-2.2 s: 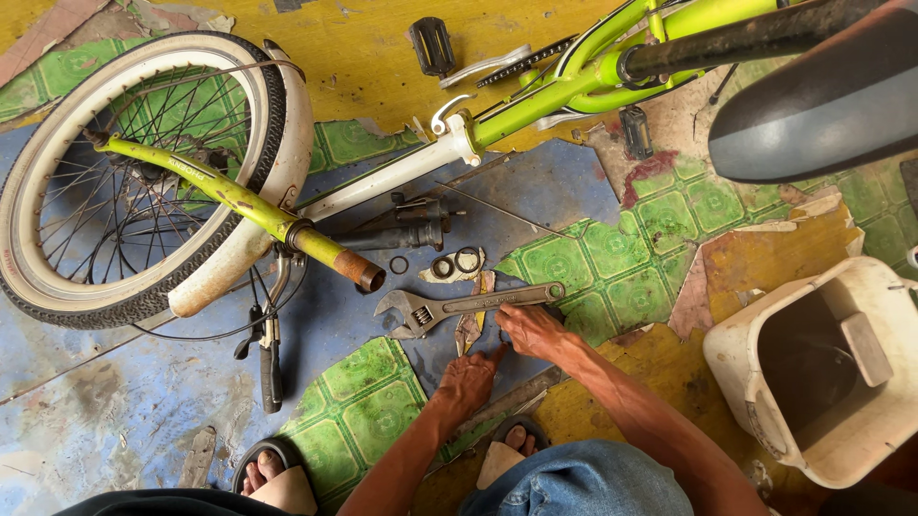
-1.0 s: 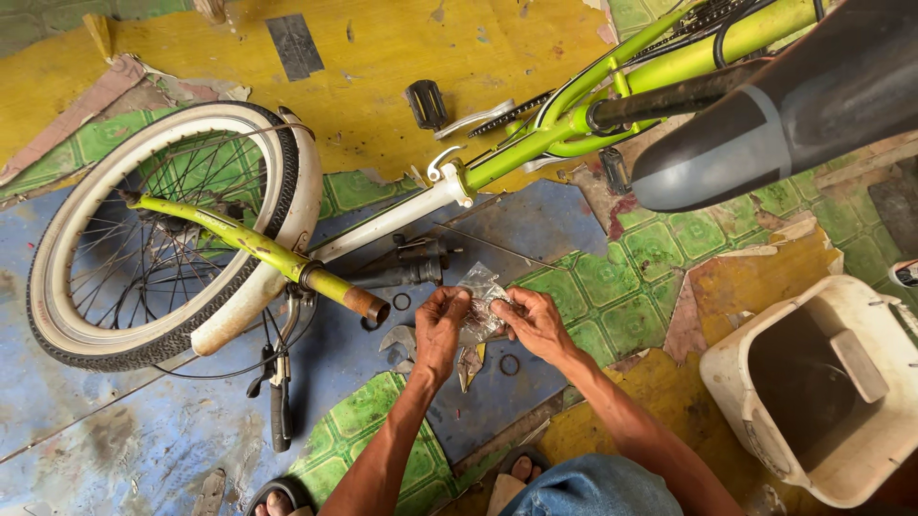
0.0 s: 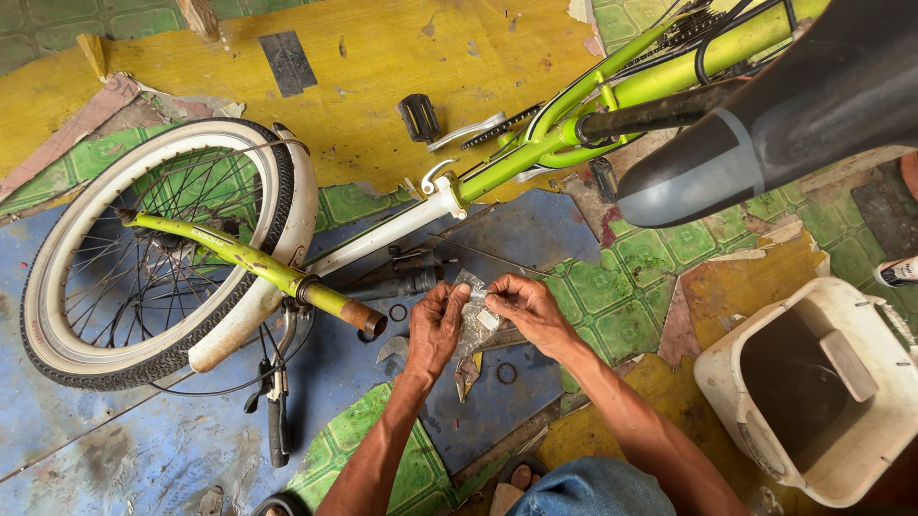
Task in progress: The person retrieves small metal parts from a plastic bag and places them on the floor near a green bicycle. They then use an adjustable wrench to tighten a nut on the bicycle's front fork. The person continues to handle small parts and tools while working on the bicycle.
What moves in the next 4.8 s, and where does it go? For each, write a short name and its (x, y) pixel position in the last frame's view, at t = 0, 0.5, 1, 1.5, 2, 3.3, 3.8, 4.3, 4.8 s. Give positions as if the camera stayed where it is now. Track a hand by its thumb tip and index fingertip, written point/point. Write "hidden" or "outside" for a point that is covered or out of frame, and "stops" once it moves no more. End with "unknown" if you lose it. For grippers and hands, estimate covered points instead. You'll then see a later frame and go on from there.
small clear plastic bag: (476, 308) (475, 316) (472, 309) (480, 274) (473, 273) (475, 260) (456, 219) (447, 234) (467, 215)
left hand: (467, 288)/(461, 312) (471, 292)/(474, 302) (465, 285)/(472, 292) (472, 288)/(476, 288) (469, 264)/(460, 289) (476, 260)/(468, 264) (456, 218)/(442, 213) (444, 223)/(443, 221) (439, 207)/(440, 211)
right hand: (487, 301)/(486, 302) (483, 306)/(483, 303) (486, 307)/(484, 301) (514, 274)/(508, 274) (484, 268)/(486, 265) (483, 260)/(481, 252) (469, 223)/(464, 219) (460, 218)/(457, 222) (500, 232)/(495, 236)

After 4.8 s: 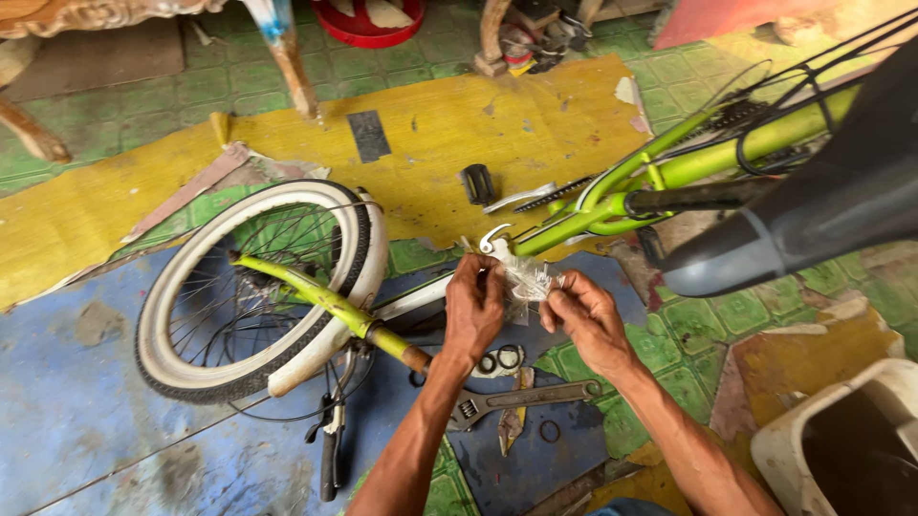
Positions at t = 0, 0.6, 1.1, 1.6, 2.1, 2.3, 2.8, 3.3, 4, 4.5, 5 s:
small clear plastic bag: (524, 280) (548, 290) (543, 303) (552, 295) (547, 301) (544, 303) (540, 303) (543, 308) (534, 303) (536, 344) (521, 337)
left hand: (498, 271)/(498, 274) (527, 290)/(524, 293) (529, 297)/(534, 295) (546, 323)/(550, 324) (534, 313)/(533, 331) (532, 312)/(528, 334) (526, 314)/(525, 332) (533, 315)/(526, 328) (493, 308)/(485, 309) (535, 305)/(535, 304) (505, 295)/(517, 310)
right hand: (553, 297)/(548, 300) (575, 296)/(580, 278) (559, 318)/(558, 310) (581, 295)/(572, 291) (586, 289)/(577, 306) (569, 299)/(571, 309) (572, 299)/(562, 310) (557, 320)/(549, 313) (584, 312)/(579, 306) (556, 308)/(554, 304) (533, 296)/(537, 288)

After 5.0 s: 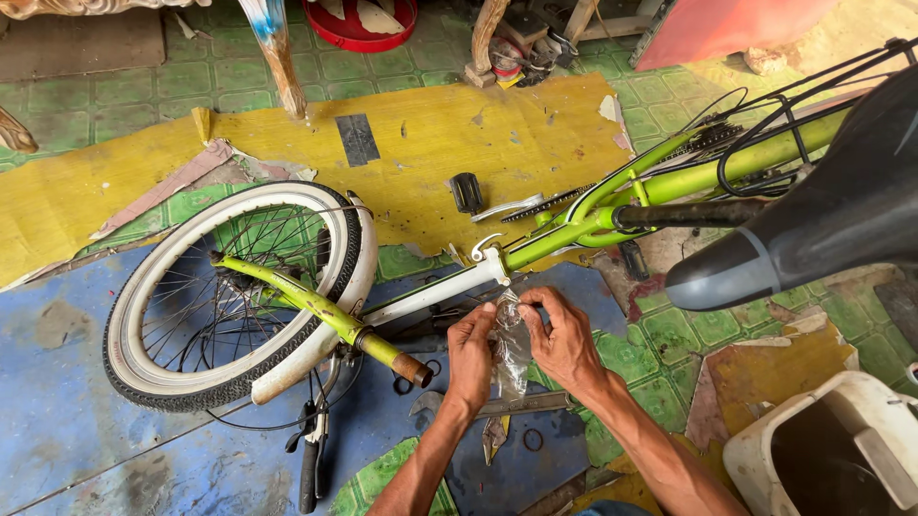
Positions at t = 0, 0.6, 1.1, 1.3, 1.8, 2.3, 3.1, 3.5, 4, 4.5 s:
small clear plastic bag: (509, 348) (522, 375) (516, 357) (518, 363) (522, 362) (524, 364) (525, 365) (522, 383) (525, 387) (530, 385)
metal bearing ring: hidden hidden hidden hidden hidden hidden (542, 335) (545, 345) (558, 350) (561, 345)
left hand: (494, 306)/(506, 321) (539, 333)/(540, 312) (520, 329)/(513, 318) (522, 327)/(515, 324) (512, 318)/(512, 324) (515, 318)/(515, 324) (522, 322)/(520, 325) (532, 331)/(529, 336) (530, 333)/(525, 343) (523, 326)/(522, 336)
right hand: (523, 308)/(527, 301) (546, 315)/(541, 312) (561, 317)/(550, 315) (547, 334)/(545, 325) (544, 329)/(538, 331) (546, 325)/(545, 338) (527, 355)/(535, 315) (538, 358)/(541, 327) (539, 347)/(542, 337) (546, 346)/(549, 338)

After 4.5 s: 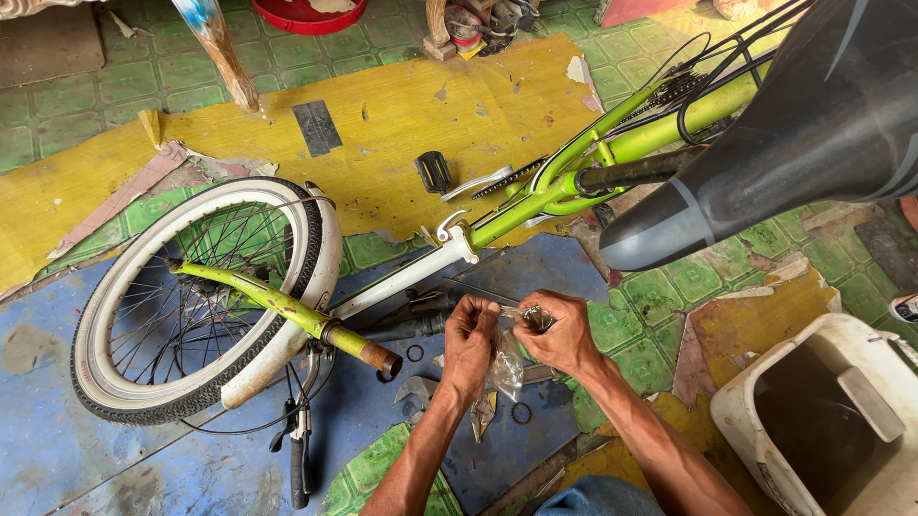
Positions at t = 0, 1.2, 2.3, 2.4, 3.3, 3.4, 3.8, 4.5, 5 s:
small clear plastic bag: (505, 361) (498, 365) hidden hidden outside stops
metal bearing ring: (535, 318) (510, 314) (460, 343) (450, 350) (403, 363) (403, 362) (391, 354) (353, 333) (344, 329)
left hand: (495, 302)/(495, 313) (502, 319)/(487, 326) (489, 380)/(485, 409) (497, 406)/(483, 431) (394, 392)/(411, 394) (398, 387)/(408, 390) (386, 373)/(387, 377) (350, 355)/(355, 358) (337, 347)/(341, 352)
right hand: (520, 321)/(522, 312) (527, 308)/(520, 307) (473, 338)/(469, 337) (459, 345)/(456, 343) (416, 357)/(409, 353) (416, 355)/(408, 351) (402, 343)/(394, 342) (371, 329)/(364, 329) (355, 324)/(351, 319)

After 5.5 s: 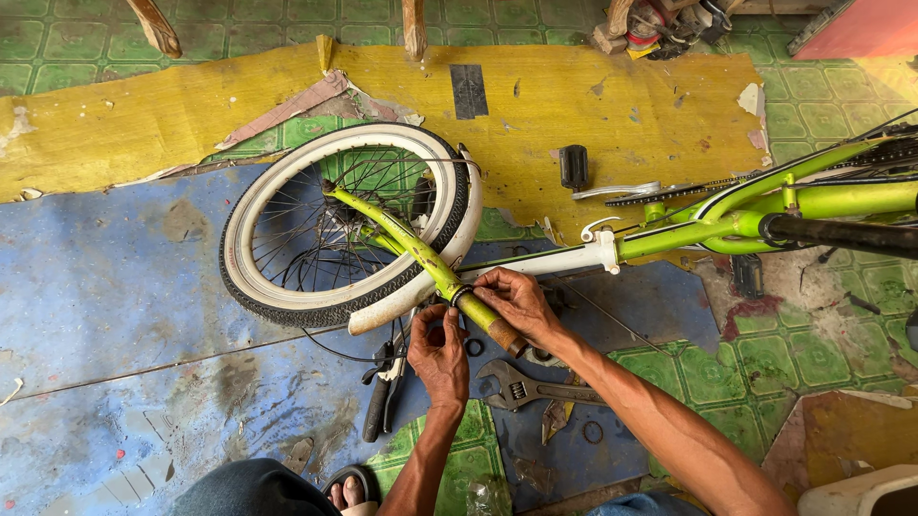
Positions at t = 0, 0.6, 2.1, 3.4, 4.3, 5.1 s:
left hand: (452, 310)/(451, 313) (453, 310)/(452, 307) (496, 330)/(497, 327) (652, 321)/(632, 306) outside unknown
right hand: (472, 290)/(470, 287) (472, 289)/(469, 287) (537, 306)/(532, 305) (644, 311)/(637, 300) outside unknown

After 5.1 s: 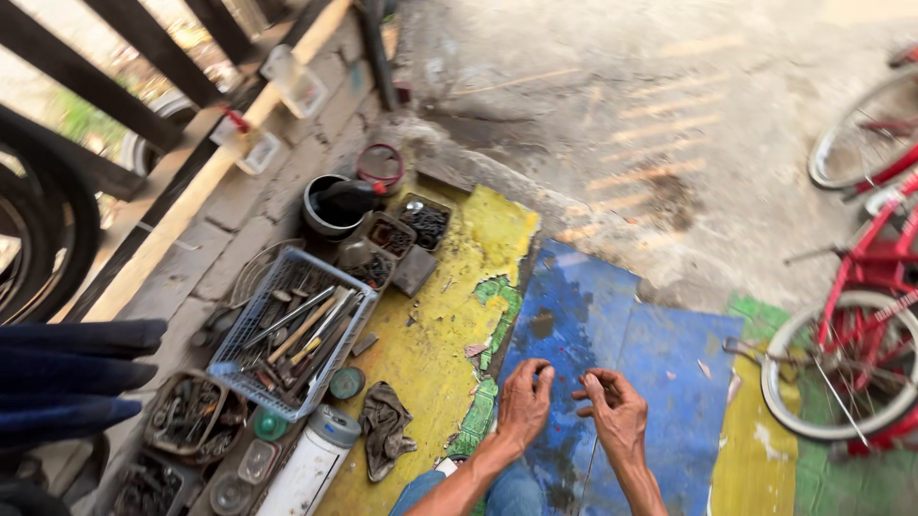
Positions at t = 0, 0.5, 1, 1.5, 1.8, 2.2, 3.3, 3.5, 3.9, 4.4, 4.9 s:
left hand: (550, 369)/(548, 367) (491, 275)/(483, 276) (425, 274)/(417, 277) (386, 286)/(378, 287) (368, 284)/(357, 282) (357, 279)/(345, 275) (376, 301)/(353, 289) (376, 300)/(354, 288) (375, 292)/(353, 281) (362, 273)/(346, 262) (375, 262)/(346, 239)
right hand: (589, 379)/(588, 373) (509, 266)/(510, 265) (432, 261)/(432, 259) (395, 273)/(394, 272) (374, 271)/(371, 268) (355, 272)/(348, 266) (376, 245)/(367, 232) (376, 246)/(369, 235) (388, 244)/(379, 235) (405, 228)/(400, 221) (430, 217)/(427, 208)

